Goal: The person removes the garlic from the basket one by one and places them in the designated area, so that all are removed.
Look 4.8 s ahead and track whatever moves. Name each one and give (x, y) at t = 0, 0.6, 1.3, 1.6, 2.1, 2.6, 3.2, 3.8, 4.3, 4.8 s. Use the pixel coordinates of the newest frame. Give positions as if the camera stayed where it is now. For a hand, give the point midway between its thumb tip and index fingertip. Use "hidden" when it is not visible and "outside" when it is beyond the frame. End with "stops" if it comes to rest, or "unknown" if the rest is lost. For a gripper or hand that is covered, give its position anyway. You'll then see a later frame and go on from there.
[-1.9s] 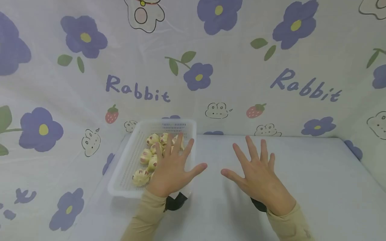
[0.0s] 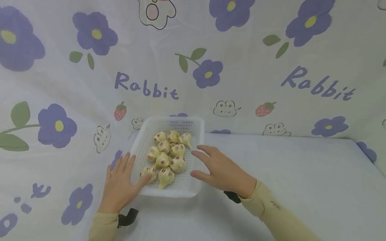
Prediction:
garlic bulb with purple marks: (178, 165) (178, 165) (178, 165) (178, 165) (177, 163) (177, 162) hidden hidden (174, 155) (191, 148)
right hand: (195, 159) (186, 155) (174, 150) (174, 148) (175, 151) (178, 152) (176, 154) (172, 152) (178, 150) (193, 145)

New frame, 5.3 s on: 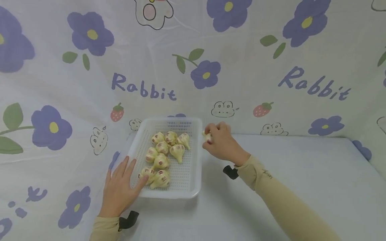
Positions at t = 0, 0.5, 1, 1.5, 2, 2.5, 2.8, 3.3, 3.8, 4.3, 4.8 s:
garlic bulb with purple marks: (208, 137) (214, 134) (212, 136) (212, 139) (210, 141) (210, 141) (210, 141) (210, 142) (211, 142) stops

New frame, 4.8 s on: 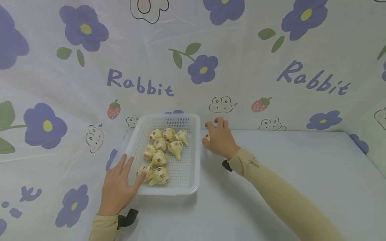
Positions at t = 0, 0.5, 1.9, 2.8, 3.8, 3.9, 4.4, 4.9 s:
right hand: (208, 131) (203, 136) (178, 137) (173, 133) (173, 141) (173, 141) stops

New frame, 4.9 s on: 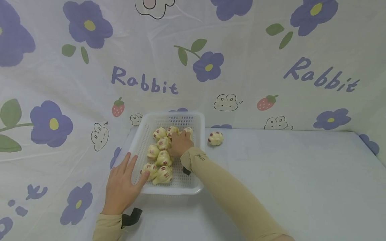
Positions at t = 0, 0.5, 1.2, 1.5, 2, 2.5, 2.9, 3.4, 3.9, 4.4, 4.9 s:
garlic bulb with purple marks: hidden hidden (172, 137) (172, 138) (181, 133) (209, 125) (224, 123) (229, 127) (231, 134) stops
right hand: (178, 142) (177, 136) (170, 133) (171, 133) (184, 129) (208, 122) (221, 120) (226, 125) (228, 130) stops

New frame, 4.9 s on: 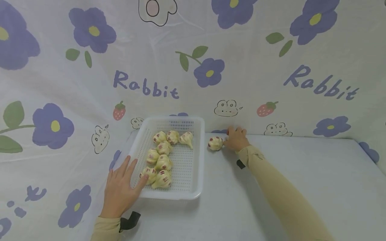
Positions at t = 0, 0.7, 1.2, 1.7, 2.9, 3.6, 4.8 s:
right hand: (226, 137) (226, 133) (226, 129) (224, 129) (217, 131) (202, 131) (183, 131)

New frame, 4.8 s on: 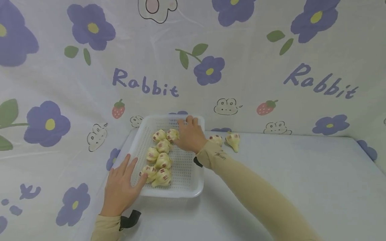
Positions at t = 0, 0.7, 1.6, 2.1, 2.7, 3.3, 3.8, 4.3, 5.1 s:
right hand: (183, 130) (183, 129) (183, 135) (182, 136) (181, 138) (182, 137) (179, 136) (176, 130) (184, 128)

